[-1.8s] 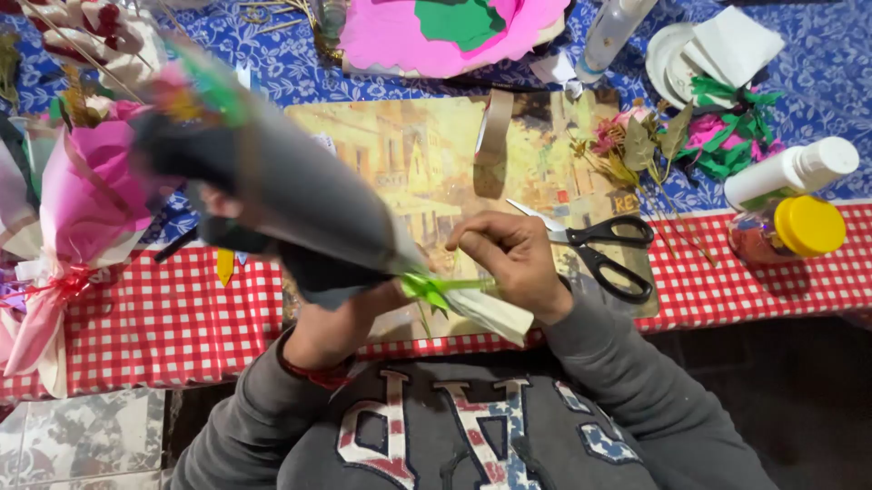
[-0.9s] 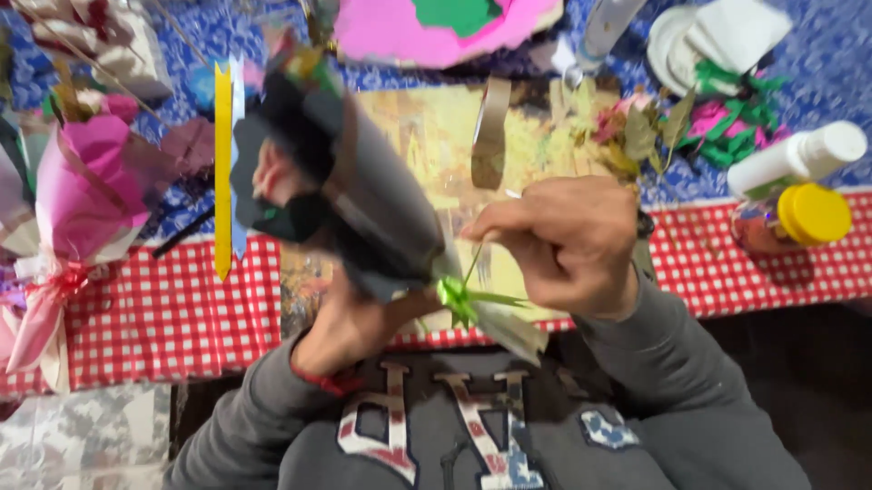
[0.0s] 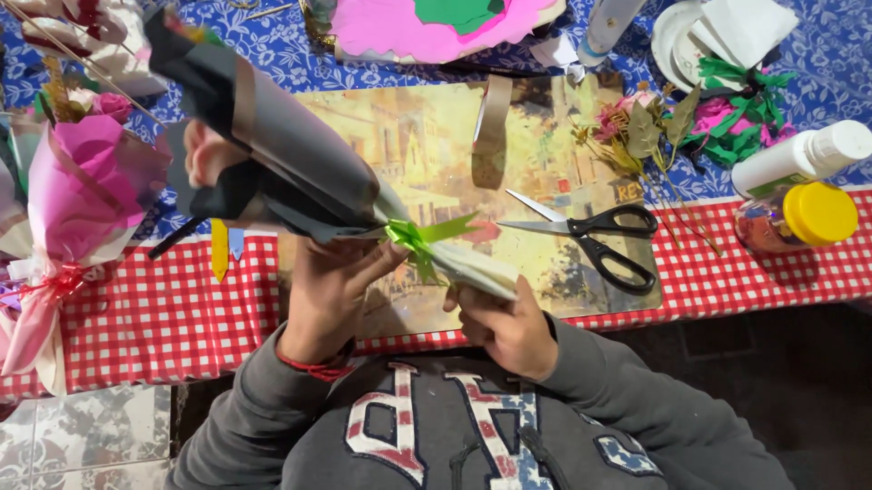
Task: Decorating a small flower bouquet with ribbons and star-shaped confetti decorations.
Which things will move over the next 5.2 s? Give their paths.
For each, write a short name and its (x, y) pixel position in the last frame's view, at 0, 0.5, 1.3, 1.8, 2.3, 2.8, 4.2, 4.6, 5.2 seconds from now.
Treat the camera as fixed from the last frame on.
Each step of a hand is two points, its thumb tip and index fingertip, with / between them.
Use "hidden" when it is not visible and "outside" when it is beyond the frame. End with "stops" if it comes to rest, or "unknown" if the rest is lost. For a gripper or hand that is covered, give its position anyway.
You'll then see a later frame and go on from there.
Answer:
small bouquet in dark wrapping: (297, 170) (337, 175) (294, 180) (337, 192) (295, 187) (279, 177) (310, 205) (315, 238) (336, 171)
lime green ribbon bow: (413, 241) (440, 253) (417, 250) (442, 278) (422, 255) (411, 254) (425, 265) (441, 295) (432, 264)
left hand: (401, 250)/(397, 238) (426, 260)/(424, 254) (394, 273)/(408, 254) (425, 279)/(430, 253) (403, 260)/(398, 242) (388, 253)/(401, 245) (409, 272)/(402, 256) (419, 288)/(424, 263) (411, 263)/(405, 240)
right hand: (465, 308)/(446, 283) (421, 349)/(408, 333) (439, 268)/(421, 261) (489, 246)/(477, 246) (505, 282)/(503, 281) (478, 316)/(471, 303) (482, 260)/(481, 254) (468, 325)/(471, 315) (453, 312)/(447, 296)

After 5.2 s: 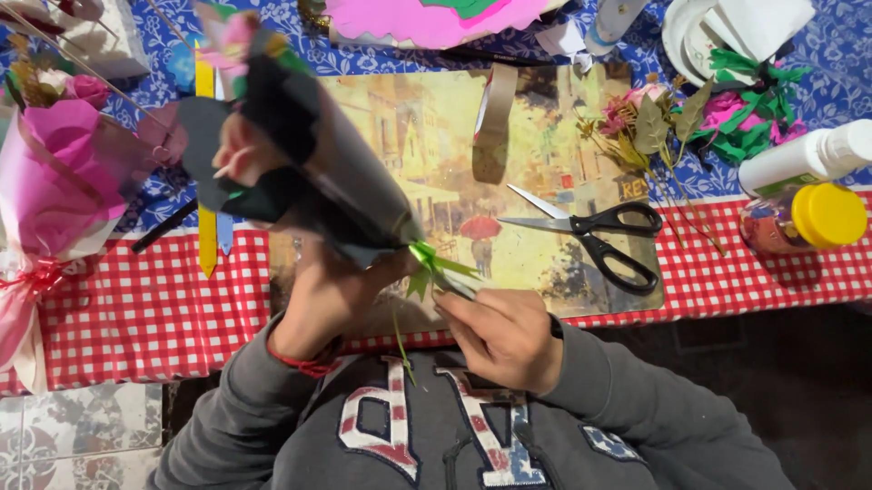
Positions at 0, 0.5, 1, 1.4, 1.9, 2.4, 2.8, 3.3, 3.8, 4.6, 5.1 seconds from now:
small bouquet in dark wrapping: (327, 163) (368, 174) (360, 187) (353, 188) (343, 186) (336, 191) (327, 196) (327, 195) (370, 163) stops
lime green ribbon bow: (428, 263) (425, 240) (423, 247) (419, 250) (405, 248) (401, 254) (389, 273) (374, 296) (386, 264) (385, 263) (382, 271)
left hand: (406, 261)/(399, 237) (416, 240)/(418, 241) (402, 261)/(405, 262) (402, 268)/(405, 265) (390, 263)/(399, 263) (383, 277)/(398, 274) (381, 301)/(387, 286) (345, 295)/(338, 287) (360, 256)/(353, 242) (350, 242)/(357, 249) (338, 240)/(349, 240)
right hand: (449, 313)/(444, 298) (448, 304)/(429, 277) (444, 306)/(428, 279) (438, 307)/(421, 284) (432, 316)/(412, 293) (413, 319)/(394, 296) (359, 288)/(328, 287) (318, 273)/(319, 263) (339, 226)/(344, 222) (336, 226)/(326, 206) (349, 260)/(351, 228)

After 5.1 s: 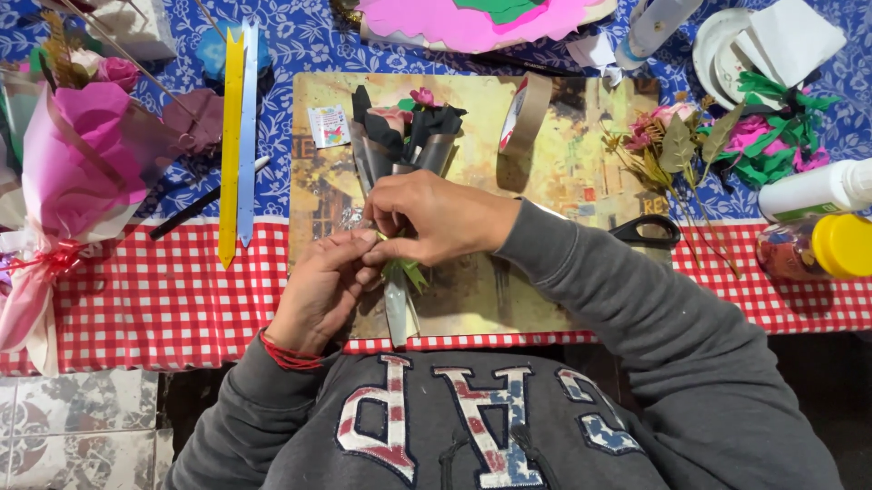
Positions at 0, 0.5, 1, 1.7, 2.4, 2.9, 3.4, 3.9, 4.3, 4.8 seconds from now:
small bouquet in dark wrapping: (405, 161) (405, 161) (393, 168) (390, 165) (395, 159) (370, 155) (365, 155) (361, 150) stops
lime green ribbon bow: (406, 272) (406, 263) (403, 245) (400, 249) (377, 256) (383, 256) (374, 242) (377, 253) (373, 256) (371, 258)
left hand: (363, 238)/(374, 238) (366, 241)/(368, 244) (369, 300)/(388, 269) (372, 290)/(367, 284) (319, 229)/(342, 228) (368, 241)/(372, 255) (376, 252)/(372, 258) (335, 227)/(340, 233) (332, 223)/(325, 220) (334, 212)/(335, 216)
right hand: (377, 260)/(381, 228) (372, 231)/(376, 223) (406, 198)/(414, 195) (403, 205)/(408, 196) (362, 225)/(373, 232) (376, 207)/(373, 193) (387, 206)/(385, 191) (362, 212)/(357, 201) (359, 214)/(352, 201) (349, 235)/(338, 208)

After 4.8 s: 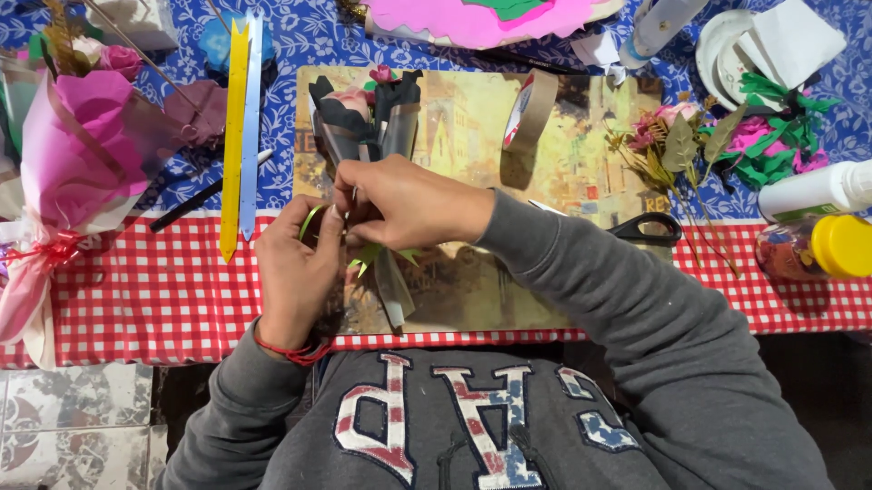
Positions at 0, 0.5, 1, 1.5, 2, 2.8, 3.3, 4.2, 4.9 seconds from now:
lime green ribbon bow: (376, 256) (383, 250) (384, 248) (381, 249) (381, 249) (373, 252) (360, 256) (385, 229) (384, 275)
left hand: (340, 209)/(340, 213) (352, 229)/(343, 216) (352, 236)/(349, 219) (352, 226)/(349, 211) (351, 226)/(338, 218) (354, 225)/(368, 225) (342, 227)/(351, 231) (356, 296)/(367, 275) (352, 224)/(366, 224)
right hand: (355, 233)/(344, 205) (356, 216)/(363, 201) (358, 207)/(362, 192) (366, 218)/(352, 191) (364, 212)/(356, 191) (366, 219)/(359, 210) (355, 234)/(376, 228) (396, 174)/(387, 162) (337, 250)/(324, 235)

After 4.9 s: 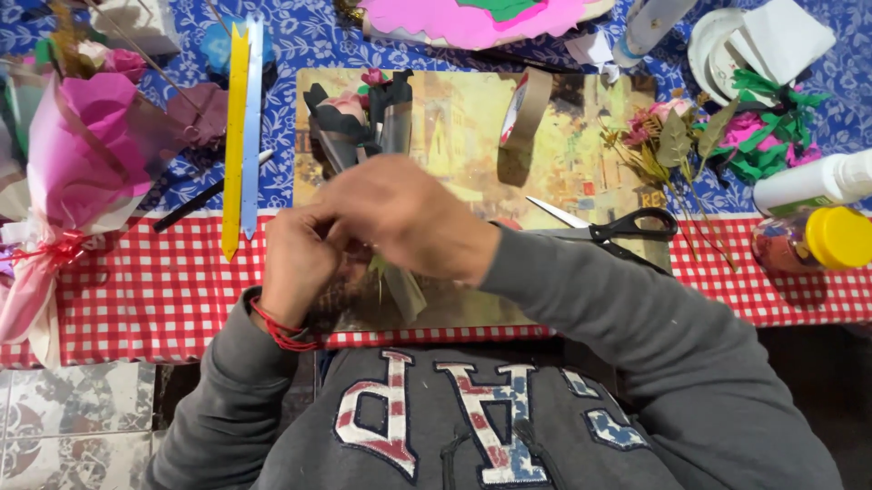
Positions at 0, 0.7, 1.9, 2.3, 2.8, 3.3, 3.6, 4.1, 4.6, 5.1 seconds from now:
small bouquet in dark wrapping: (361, 143) (379, 170) (431, 134) outside outside outside outside outside outside outside
lime green ribbon bow: (383, 269) (398, 237) (474, 237) (530, 150) (545, 150) (513, 68) (517, 61) (537, 91) (546, 92) (550, 110)
black-handled scissors: (601, 235) (601, 235) (601, 235) (611, 237) (584, 235) (698, 245) (619, 235) (652, 239) (651, 177) (615, 225)
left hand: (350, 221)/(364, 220) (380, 275)/(382, 265) (459, 223)/(453, 174) (528, 126)/(529, 73) (563, 99)/(567, 49) (510, 20)/(523, 2) (502, 19)/(510, 3) (520, 68)/(507, 27) (515, 81)/(502, 84) (536, 81)/(545, 48)
right hand: (336, 243)/(323, 229) (411, 289)/(424, 285) (507, 285)/(503, 270) (623, 247)/(629, 215) (631, 251)/(579, 211) (648, 268)/(635, 188) (605, 195)/(615, 139) (533, 195)/(596, 190) (522, 153)/(597, 170) (524, 223)/(586, 227)

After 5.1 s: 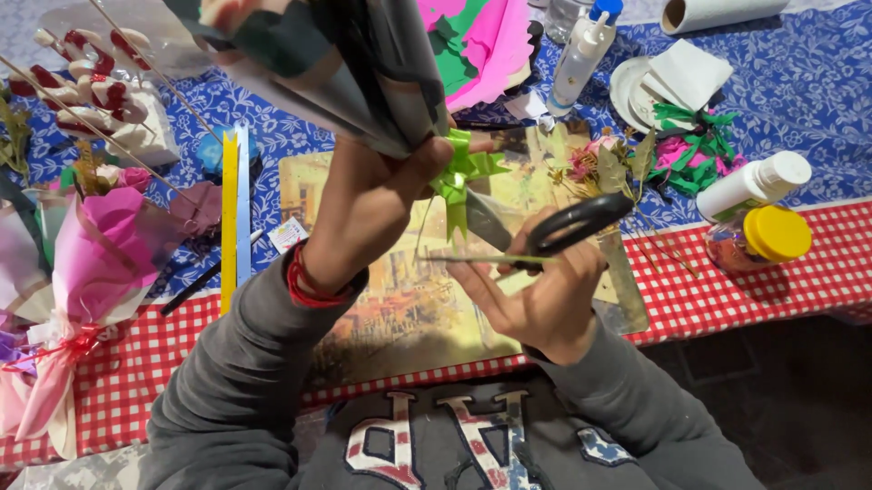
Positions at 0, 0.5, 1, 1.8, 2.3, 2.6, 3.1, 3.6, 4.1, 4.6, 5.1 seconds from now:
small bouquet in dark wrapping: (357, 75) (350, 70) (315, 86) (300, 88) (308, 81) (301, 89) (291, 102) (326, 120) (323, 83) (376, 88) (526, 123)
lime green ribbon bow: (459, 166) (448, 156) (428, 154) (433, 149) (431, 145) (427, 143) (411, 126) (440, 141) (447, 140) (451, 189) (464, 285)
black-handled scissors: (534, 248) (482, 405) (524, 268) (545, 239) (551, 365) (568, 271) (548, 247) (543, 217) (537, 258) (585, 296) (532, 315)
left hand: (441, 147)/(443, 123) (430, 138)/(424, 98) (399, 118)/(433, 111) (405, 125)/(414, 125) (408, 124)/(389, 91) (397, 118)/(416, 118) (376, 109)/(406, 97) (405, 136)/(435, 132) (422, 122)/(407, 101) (439, 165)/(438, 120) (476, 254)/(502, 206)
right hand: (461, 257)/(512, 253) (454, 438)/(488, 385) (486, 253)/(514, 240) (455, 258)/(502, 216) (517, 402)/(544, 331) (496, 252)/(569, 226) (476, 216)/(560, 223) (447, 205)/(526, 203) (481, 285)/(528, 276) (540, 321)/(571, 265) (583, 231)/(525, 164)

